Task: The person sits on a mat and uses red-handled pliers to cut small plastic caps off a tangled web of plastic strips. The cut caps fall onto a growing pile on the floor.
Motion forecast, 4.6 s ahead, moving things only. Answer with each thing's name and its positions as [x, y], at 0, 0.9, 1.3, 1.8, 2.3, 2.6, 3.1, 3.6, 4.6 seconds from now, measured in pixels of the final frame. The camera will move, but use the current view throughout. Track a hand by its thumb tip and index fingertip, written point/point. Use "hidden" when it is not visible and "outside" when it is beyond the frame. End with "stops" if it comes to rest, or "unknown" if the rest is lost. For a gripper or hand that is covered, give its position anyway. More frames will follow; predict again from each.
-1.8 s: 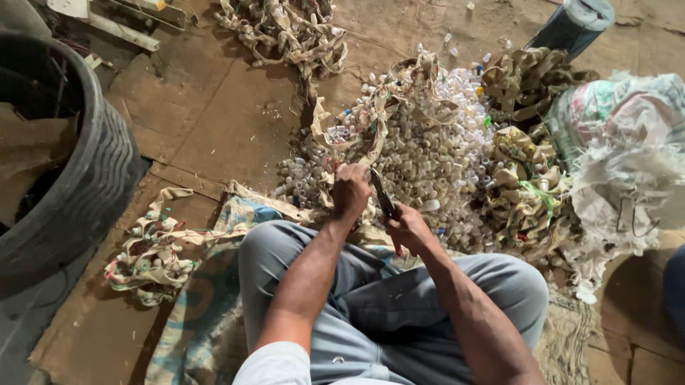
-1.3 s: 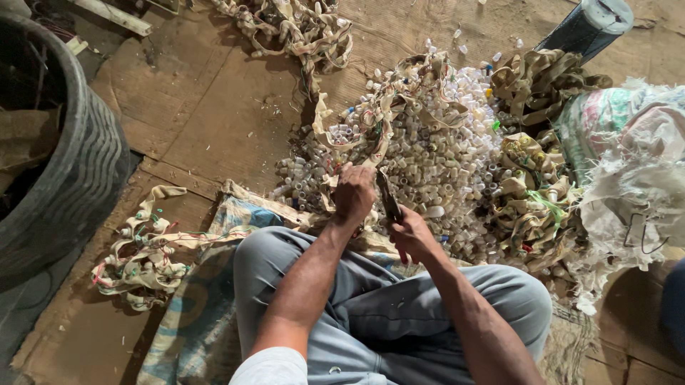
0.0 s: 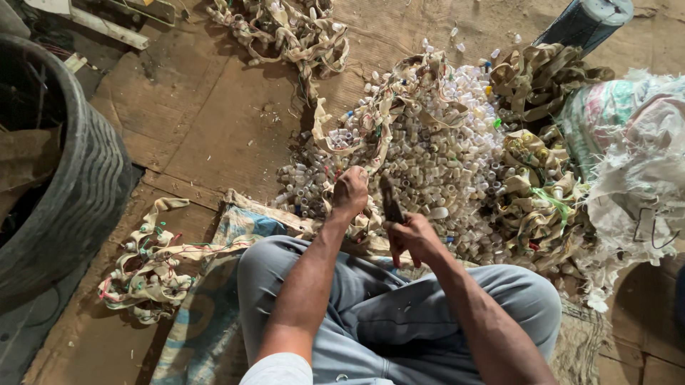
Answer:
red-handled pliers: [393, 209] [390, 208] [391, 207] [406, 202] [398, 206] [409, 194] [408, 184] [430, 180] [418, 193]
tangled beige strip with wires and caps: [370, 169] [372, 168] [375, 168] [364, 171] [367, 171] [380, 171] [389, 179] [374, 168] [379, 167]
left hand: [365, 170]/[363, 173] [370, 182]/[370, 180] [376, 180]/[375, 180] [347, 164]/[352, 168] [360, 181]/[355, 177] [376, 186]/[377, 182] [385, 188]/[387, 182] [366, 191]/[372, 183] [383, 185]/[384, 178]
right hand: [384, 222]/[387, 228] [387, 225]/[389, 227] [384, 221]/[387, 218] [395, 210]/[401, 221] [391, 212]/[390, 219] [395, 206]/[399, 202] [392, 200]/[399, 193] [408, 193]/[417, 179] [409, 195]/[409, 194]

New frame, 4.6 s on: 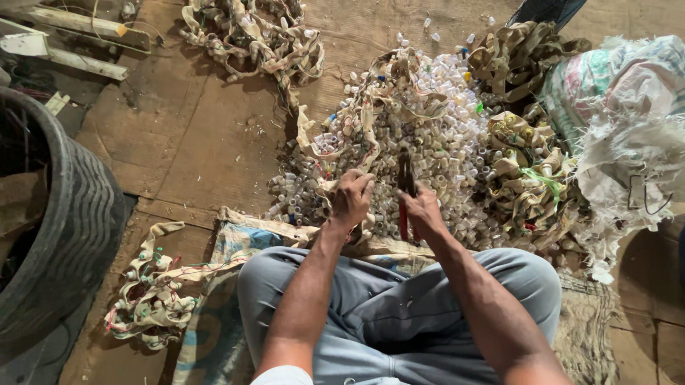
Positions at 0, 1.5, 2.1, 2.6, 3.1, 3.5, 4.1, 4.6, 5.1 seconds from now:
red-handled pliers: [406, 187] [378, 209] [384, 206] [400, 198] [404, 193] [395, 215] stops
tangled beige strip with wires and caps: [365, 166] [356, 165] [359, 164] [354, 170] [359, 178] [361, 180] [375, 169] stops
left hand: [371, 184]/[372, 177] [356, 178]/[355, 173] [355, 178]/[357, 173] [340, 165]/[338, 165] [342, 173]/[345, 173] [348, 176]/[350, 177] [381, 193]/[380, 180] [376, 194]/[382, 180] [374, 181]/[372, 179]
right hand: [398, 191]/[398, 189] [384, 245]/[386, 236] [384, 231]/[393, 235] [393, 210]/[399, 225] [399, 204]/[398, 215] [379, 176]/[383, 170] [384, 191]/[378, 186] [398, 182]/[391, 187] [406, 215]/[420, 203]

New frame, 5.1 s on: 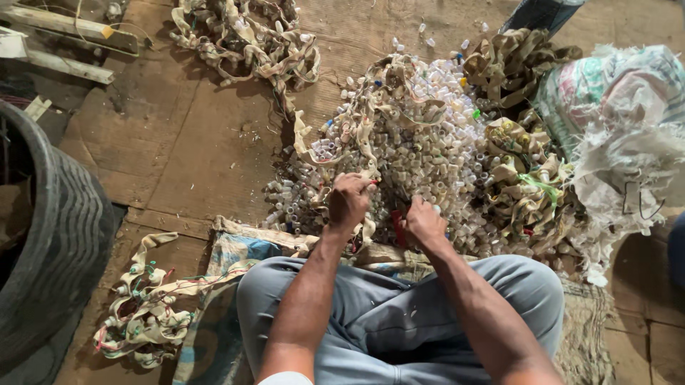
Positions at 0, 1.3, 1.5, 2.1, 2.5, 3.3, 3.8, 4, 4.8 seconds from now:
red-handled pliers: [398, 218] [381, 205] [383, 205] [397, 198] [398, 204] [405, 218] [405, 218] [405, 218] [400, 201]
tangled beige strip with wires and caps: [369, 172] [363, 168] [364, 167] [362, 171] [370, 173] [384, 176] [376, 180] [368, 179] [360, 173]
left hand: [373, 185]/[371, 183] [355, 174]/[353, 171] [355, 173]/[354, 170] [352, 173]/[353, 171] [364, 186]/[366, 181] [394, 202]/[392, 184] [383, 197]/[381, 175] [384, 192]/[383, 183] [371, 182]/[369, 178]
right hand: [404, 218]/[418, 206] [383, 221]/[397, 218] [381, 218]/[392, 222] [392, 211]/[395, 219] [393, 199]/[405, 196] [402, 197]/[397, 189] [401, 189]/[397, 185] [402, 188]/[397, 183] [397, 216]/[399, 214]

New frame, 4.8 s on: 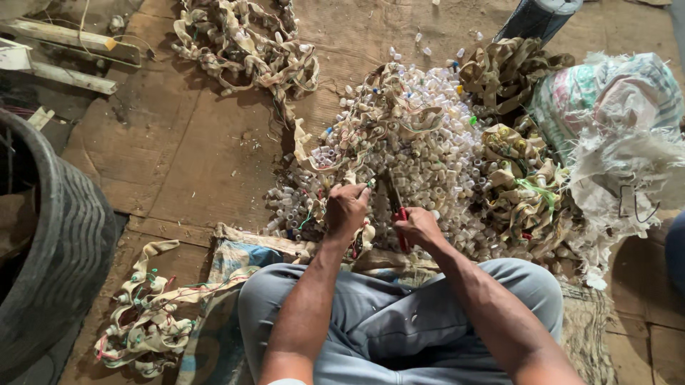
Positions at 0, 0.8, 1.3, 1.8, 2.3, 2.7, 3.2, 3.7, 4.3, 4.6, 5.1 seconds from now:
red-handled pliers: [397, 207] [380, 209] [380, 211] [381, 210] [391, 210] [393, 215] [397, 234] [397, 234] [397, 234] [392, 235] [394, 205]
tangled beige strip with wires and caps: [356, 180] [345, 177] [345, 178] [344, 176] [343, 181] [364, 189] [373, 194] [374, 190] [365, 187] [349, 186] [345, 181]
left hand: [368, 188]/[366, 185] [353, 184]/[350, 180] [354, 189]/[353, 183] [351, 188]/[353, 180] [329, 178]/[334, 177] [351, 198]/[357, 198] [383, 232]/[382, 228] [382, 215]/[382, 198] [378, 203]/[378, 199] [365, 197]/[363, 195] [355, 190]/[353, 188]
right hand: [394, 222]/[396, 220] [383, 232]/[388, 238] [385, 235]/[390, 238] [386, 232]/[383, 230] [387, 222]/[395, 237] [391, 229]/[400, 238] [381, 192]/[381, 191] [391, 206]/[383, 203] [391, 199]/[390, 193] [388, 236]/[402, 218] [391, 220]/[392, 228]

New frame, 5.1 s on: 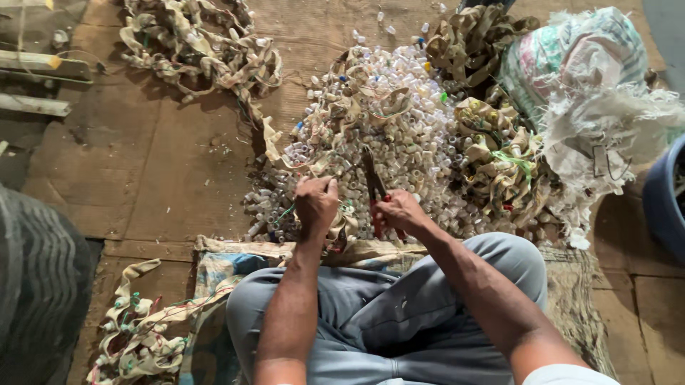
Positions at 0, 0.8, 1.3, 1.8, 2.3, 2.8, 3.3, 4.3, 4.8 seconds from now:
red-handled pliers: [376, 189] [360, 203] [361, 203] [368, 191] [376, 202] [381, 219] [381, 219] [380, 212] [374, 182]
tangled beige strip with wires and caps: [323, 172] [322, 171] [321, 171] [325, 168] [335, 175] [357, 176] [349, 172] [334, 171] [327, 166]
left hand: [334, 179]/[332, 178] [332, 179]/[331, 177] [331, 178]/[330, 174] [314, 172]/[318, 169] [313, 183]/[323, 184] [360, 204]/[361, 197] [356, 194]/[351, 182] [341, 180]/[339, 178] [331, 172]/[330, 171]
right hand: [375, 205]/[377, 213] [359, 221]/[372, 227] [362, 225]/[377, 211] [366, 210]/[372, 215] [377, 213]/[383, 213] [366, 182]/[363, 178] [378, 176]/[372, 180] [391, 199]/[393, 194] [382, 209]/[377, 205]

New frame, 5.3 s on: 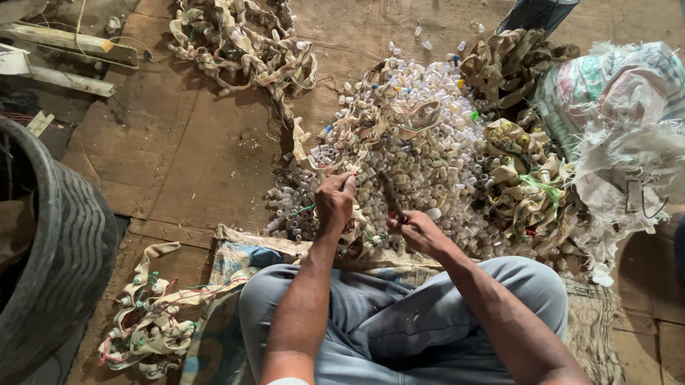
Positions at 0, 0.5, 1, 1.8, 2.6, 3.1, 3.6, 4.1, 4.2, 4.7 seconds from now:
left hand: [351, 176]/[351, 172] [350, 175]/[350, 174] [355, 180]/[351, 174] [356, 184]/[357, 180] [349, 181]/[353, 175] [329, 176]/[335, 170] [350, 180]/[352, 174] [354, 183]/[356, 177] stops
right hand: [393, 221]/[391, 229] [392, 223]/[398, 228] [388, 226]/[395, 236] [391, 229]/[397, 239] [389, 223]/[399, 224] [396, 216]/[397, 224] [396, 228]/[391, 229] [387, 230]/[394, 224] [387, 230]/[392, 221] [396, 226]/[399, 218]

